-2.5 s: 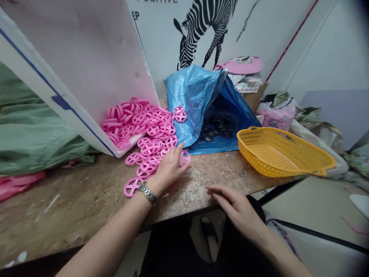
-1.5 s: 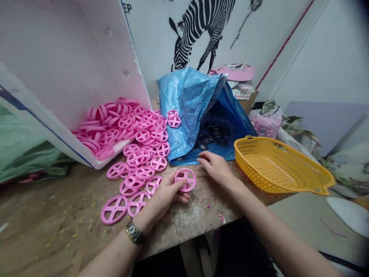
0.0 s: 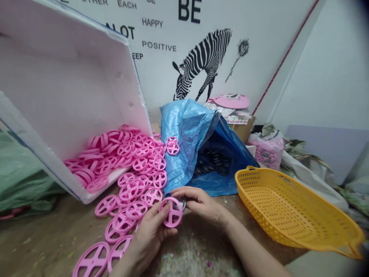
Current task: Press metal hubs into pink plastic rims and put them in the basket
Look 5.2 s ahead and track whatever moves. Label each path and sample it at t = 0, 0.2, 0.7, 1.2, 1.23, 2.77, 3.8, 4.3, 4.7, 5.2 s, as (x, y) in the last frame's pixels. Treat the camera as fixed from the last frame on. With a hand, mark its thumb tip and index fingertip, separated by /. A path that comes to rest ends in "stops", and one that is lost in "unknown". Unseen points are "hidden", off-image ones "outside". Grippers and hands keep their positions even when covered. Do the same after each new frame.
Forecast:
pink plastic rim: (171, 212) (177, 218) (173, 211) (177, 207) (177, 208) (174, 213) (231, 212) (263, 211) stops
round metal hub: (181, 203) (179, 204) (188, 194) (179, 206) (179, 206) (174, 215) hidden hidden (263, 208) (263, 208)
pink plastic rim: hidden hidden hidden hidden hidden (153, 200) (153, 200) (158, 202) (173, 210) (175, 213)
left hand: (174, 206)/(174, 205) (180, 211)/(179, 210) (176, 205)/(174, 207) (180, 211)/(178, 205) (180, 210)/(178, 204) (172, 205)/(175, 212) (174, 216)/(176, 206) (162, 213)/(161, 210) (179, 230)/(177, 211) (181, 222)/(176, 210)
right hand: (187, 207)/(170, 201) (182, 197)/(173, 190) (187, 189)/(192, 191) (179, 199)/(184, 200) (179, 200)/(183, 199) (176, 212)/(178, 211) unknown

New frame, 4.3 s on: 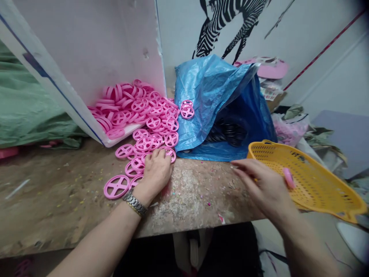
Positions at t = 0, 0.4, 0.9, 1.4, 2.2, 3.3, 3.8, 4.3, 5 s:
pink plastic rim: (168, 155) (182, 162) (184, 165) (190, 165) (191, 164) (187, 163) (207, 164) (284, 191) (284, 191)
round metal hub: hidden hidden hidden (198, 157) (192, 165) (187, 164) (206, 165) hidden hidden
left hand: (171, 164)/(170, 162) (185, 178)/(185, 164) (187, 173)/(184, 164) (194, 172)/(193, 160) (191, 171)/(193, 163) (188, 171)/(189, 158) (190, 171)/(188, 152) (188, 173)/(182, 160) (187, 175)/(185, 160)
right hand: (236, 170)/(230, 166) (201, 154)/(197, 150) (195, 148)/(193, 149) (200, 153)/(201, 157) (192, 163)/(193, 161) (187, 168)/(186, 162) (206, 167)/(205, 164) (289, 169)/(289, 154) (183, 149)/(189, 151)

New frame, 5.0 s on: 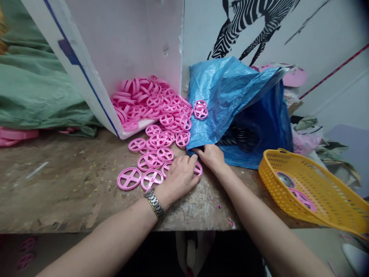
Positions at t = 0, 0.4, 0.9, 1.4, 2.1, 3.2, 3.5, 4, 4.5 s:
pink plastic rim: (195, 168) (194, 166) (201, 167) (205, 167) (205, 170) (206, 170) (210, 174) (321, 187) (315, 207)
round metal hub: hidden (204, 152) (214, 163) (209, 165) (205, 171) (205, 170) (209, 174) (318, 188) hidden
pink plastic rim: hidden hidden (171, 170) (171, 170) (171, 170) (171, 170) (171, 170) (184, 174) (198, 179)
left hand: (197, 174)/(197, 159) (198, 172)/(197, 152) (203, 174)/(203, 150) (206, 173)/(200, 150) (206, 170)/(206, 167) (204, 176)/(207, 167) (207, 177)/(213, 166) (187, 171)/(182, 165) (199, 180)/(200, 181)
right hand: (194, 148)/(199, 151) (202, 148)/(205, 146) (215, 161)/(218, 164) (207, 168)/(207, 163) (209, 167)/(204, 166) (207, 172)/(206, 169) (208, 174)/(208, 172) (316, 186)/(316, 187) (236, 185)/(231, 183)

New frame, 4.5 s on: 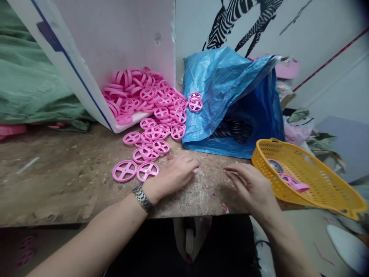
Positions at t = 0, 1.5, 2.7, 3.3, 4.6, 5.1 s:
pink plastic rim: (192, 168) (196, 164) (194, 158) (198, 156) (202, 163) (204, 164)
round metal hub: hidden hidden (217, 143) (209, 153) (203, 164) (204, 166)
left hand: (194, 169)/(195, 171) (197, 163)/(195, 163) (194, 156)/(195, 155) (194, 159)/(202, 156) (199, 163)/(201, 158) (204, 164)/(206, 161)
right hand: (229, 172)/(224, 171) (227, 135)/(225, 131) (222, 147)/(225, 146) (215, 156)/(214, 153) (203, 166)/(201, 159) (205, 164)/(203, 162)

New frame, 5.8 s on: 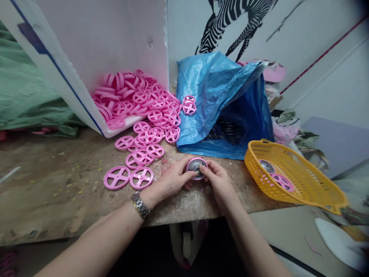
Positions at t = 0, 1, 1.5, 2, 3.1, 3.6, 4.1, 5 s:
pink plastic rim: (197, 168) (241, 163) (262, 161) stops
left hand: (199, 171)/(201, 161) (195, 171)/(194, 162) (194, 172)/(196, 169) (194, 175)/(199, 174) (194, 176)/(197, 175) (193, 176)/(197, 174) (182, 158)/(188, 156) (173, 134)/(173, 136)

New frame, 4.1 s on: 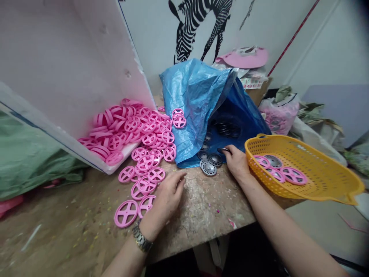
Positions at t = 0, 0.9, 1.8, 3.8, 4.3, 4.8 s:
pink plastic rim: (170, 153) (170, 151) (206, 184) hidden hidden hidden
round metal hub: (223, 152) (217, 154) (207, 184) hidden hidden hidden
pink plastic rim: hidden hidden (159, 176) (159, 176) (160, 176) (174, 184)
left hand: (183, 180)/(188, 175) (169, 156)/(170, 157) (209, 185)/(208, 177) (198, 193)/(199, 175) (166, 182)/(161, 176) (179, 192)/(175, 176)
right hand: (224, 150)/(221, 150) (218, 150)/(219, 153) (210, 181)/(210, 177) unknown

